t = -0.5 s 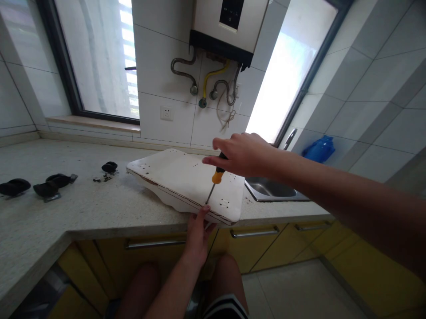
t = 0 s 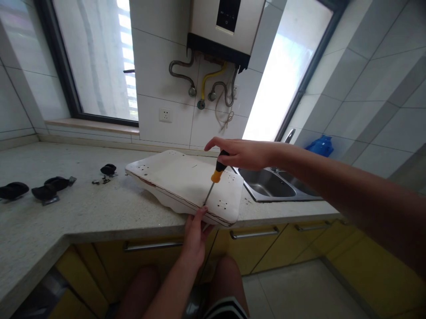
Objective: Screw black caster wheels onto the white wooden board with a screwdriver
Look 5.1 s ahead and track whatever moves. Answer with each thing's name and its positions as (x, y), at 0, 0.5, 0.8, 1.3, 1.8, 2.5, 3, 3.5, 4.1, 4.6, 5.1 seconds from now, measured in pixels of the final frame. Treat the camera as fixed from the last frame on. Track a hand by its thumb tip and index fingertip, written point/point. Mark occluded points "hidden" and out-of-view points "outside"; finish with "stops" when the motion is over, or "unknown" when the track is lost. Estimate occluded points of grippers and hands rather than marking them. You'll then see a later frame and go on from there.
white wooden board: (186, 183) (186, 183) (186, 184) (186, 182) (185, 182) (185, 181) (187, 188) (180, 191) (179, 193) (188, 194) (185, 192)
yellow and black screwdriver: (216, 176) (214, 180) (213, 177) (212, 179) (212, 177) (209, 181) (186, 175) (166, 170) (162, 170) (155, 179) (159, 183)
left hand: (205, 207)/(203, 206) (205, 207)/(203, 206) (205, 207)/(203, 205) (205, 207)/(203, 206) (205, 206)/(202, 206) (200, 209)/(200, 205) (175, 208)/(177, 205) (160, 204)/(154, 196) (154, 203)/(151, 193) (157, 208)/(149, 198) (158, 210)/(151, 200)
right hand: (214, 159)/(206, 153) (201, 159)/(207, 156) (203, 158)/(206, 154) (207, 162)/(197, 156) (202, 152)/(208, 155) (199, 165)/(192, 157) (175, 159)/(175, 153) (154, 149)/(151, 147) (145, 151)/(149, 152) (142, 158)/(139, 159) (155, 173)/(143, 166)

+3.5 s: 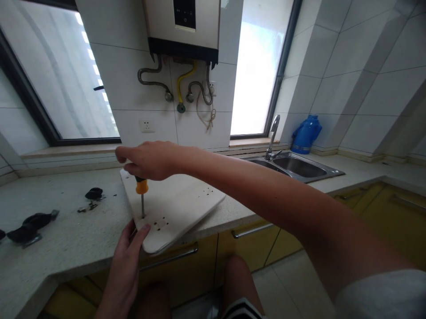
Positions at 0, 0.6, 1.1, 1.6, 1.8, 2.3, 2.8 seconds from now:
white wooden board: (169, 202) (169, 204) (179, 203) (175, 202) (175, 203) (170, 196) (174, 193)
yellow and black screwdriver: (142, 186) (137, 187) (130, 198) (135, 203) (134, 205) (200, 171) (205, 170)
left hand: (147, 221)/(141, 214) (142, 221)/(138, 211) (145, 225)/(138, 216) (147, 228)/(140, 217) (146, 228)/(140, 218) (146, 227)/(140, 218) (137, 221)/(135, 212)
right hand: (121, 168)/(121, 165) (110, 172)/(118, 171) (108, 180)/(109, 181) (127, 193)/(115, 187) (118, 198)/(126, 194) (204, 170)/(205, 171) (206, 175)/(205, 177)

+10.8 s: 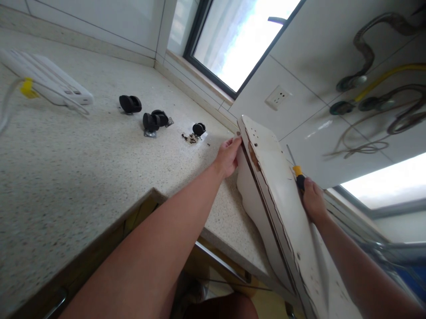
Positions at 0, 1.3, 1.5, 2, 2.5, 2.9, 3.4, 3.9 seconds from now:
white wooden board: (283, 215) (285, 213) (282, 212) (279, 209) (276, 205) (270, 203) (275, 203) (257, 192)
yellow and black screwdriver: (298, 171) (320, 149) (286, 173) (296, 174) (307, 182) (355, 224) (343, 232) (337, 231)
left hand: (245, 133)/(244, 138) (254, 132)/(246, 135) (248, 127)/(246, 134) (246, 128)/(246, 134) (247, 131)/(242, 134) (237, 132)/(229, 126) (237, 151)/(219, 132) (339, 261)/(375, 229)
right hand: (298, 180)/(301, 181) (331, 160)/(332, 153) (311, 182)/(304, 173) (305, 190)/(296, 181) (321, 200)/(308, 189) (365, 237)/(355, 232) (339, 241)/(334, 237) (333, 238)/(327, 233)

